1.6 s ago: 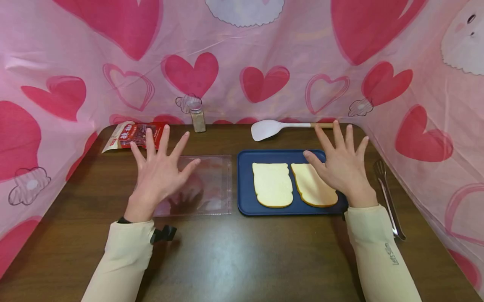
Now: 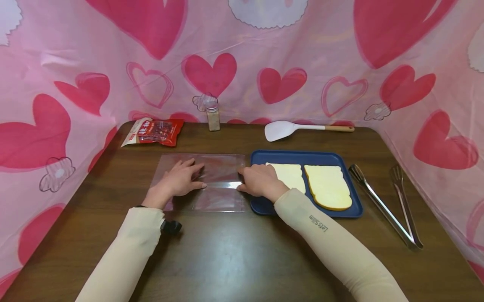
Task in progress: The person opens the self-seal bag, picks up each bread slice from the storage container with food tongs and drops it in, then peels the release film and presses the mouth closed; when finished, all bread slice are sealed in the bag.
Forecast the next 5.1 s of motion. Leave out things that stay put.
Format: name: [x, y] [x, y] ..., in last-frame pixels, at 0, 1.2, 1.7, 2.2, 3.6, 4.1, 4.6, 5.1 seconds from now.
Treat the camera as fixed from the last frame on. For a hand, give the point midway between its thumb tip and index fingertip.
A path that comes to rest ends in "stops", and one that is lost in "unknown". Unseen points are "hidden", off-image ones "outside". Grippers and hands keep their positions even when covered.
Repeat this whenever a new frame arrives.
left hand: [202, 175] [198, 178] [198, 182] [196, 183] [184, 169] [186, 174] stops
right hand: [238, 184] [238, 183] [237, 183] [237, 183] [239, 183] [240, 180] [309, 168] [398, 199]

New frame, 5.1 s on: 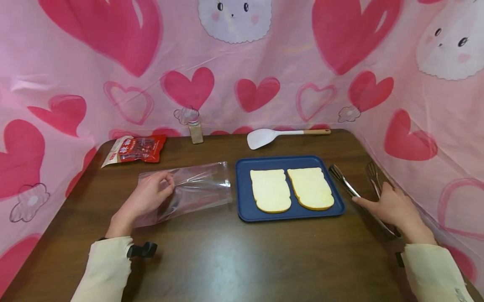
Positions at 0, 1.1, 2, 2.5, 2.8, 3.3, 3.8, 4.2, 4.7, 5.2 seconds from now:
metal food tongs: [372, 200] [355, 185] [293, 219] [291, 217] stops
white bread slice: [271, 190] [271, 190] [271, 190] [268, 188] [267, 187] [267, 186] [266, 185] [264, 185] [268, 186] [263, 183]
right hand: [373, 193] [365, 192] [296, 226] [294, 223] [294, 221] [297, 217] [296, 216] [296, 218] [298, 221] [297, 226]

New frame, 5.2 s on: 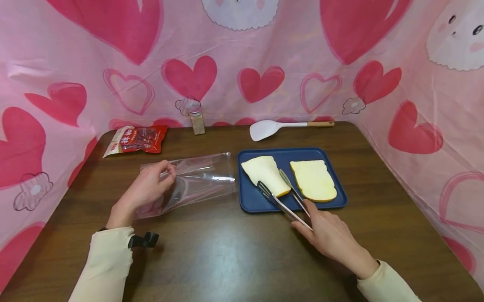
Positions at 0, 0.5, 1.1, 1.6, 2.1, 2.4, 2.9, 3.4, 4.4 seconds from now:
metal food tongs: [293, 206] [298, 196] [287, 184] [281, 184] [273, 181] [264, 179] [254, 178] [251, 178] [242, 180]
white bread slice: [265, 176] [263, 171] [245, 172] [235, 180] [228, 182] [219, 182] [209, 180] [207, 181] [199, 185]
right hand: [300, 219] [308, 207] [295, 191] [287, 188] [279, 184] [270, 182] [259, 180] [256, 180] [246, 183]

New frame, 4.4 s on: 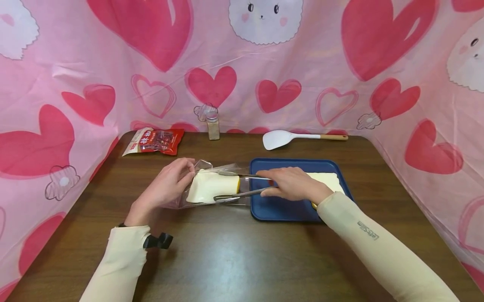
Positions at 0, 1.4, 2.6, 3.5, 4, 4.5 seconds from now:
metal food tongs: [256, 185] [251, 186] [243, 185] [241, 185] [242, 186] [261, 184]
white bread slice: [213, 186] [208, 188] [204, 187] [202, 188] stops
right hand: [259, 187] [254, 189] [249, 187] [244, 186] [245, 185] [265, 185]

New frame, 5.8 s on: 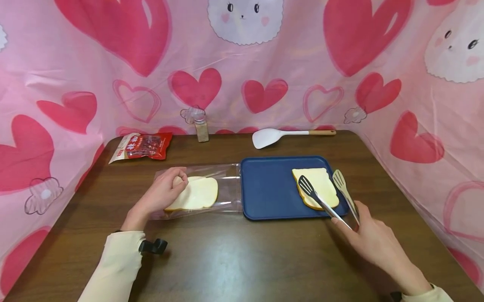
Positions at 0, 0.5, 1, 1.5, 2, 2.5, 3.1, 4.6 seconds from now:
metal food tongs: [338, 207] [337, 216] [335, 215] [336, 216] [336, 216] [335, 217] [336, 217] [330, 219]
white bread slice: [316, 188] [316, 188] [310, 186] [309, 187] [309, 187] [309, 188] [307, 187] [299, 182]
right hand: [348, 213] [343, 220] [342, 218] [340, 220] [340, 223] [341, 223] [341, 225] [334, 226]

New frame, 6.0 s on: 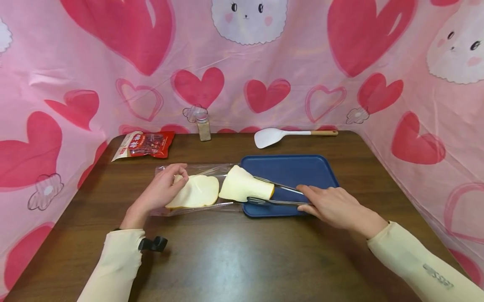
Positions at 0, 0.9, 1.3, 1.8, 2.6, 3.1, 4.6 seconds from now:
metal food tongs: [288, 195] [274, 186] [262, 185] [248, 184] [245, 184] [241, 183] [240, 191]
white bread slice: [245, 185] [228, 188] [216, 189] [205, 190] [202, 190] [198, 187] [198, 186]
right hand: [299, 201] [280, 188] [268, 187] [254, 186] [250, 185] [247, 184] [251, 196]

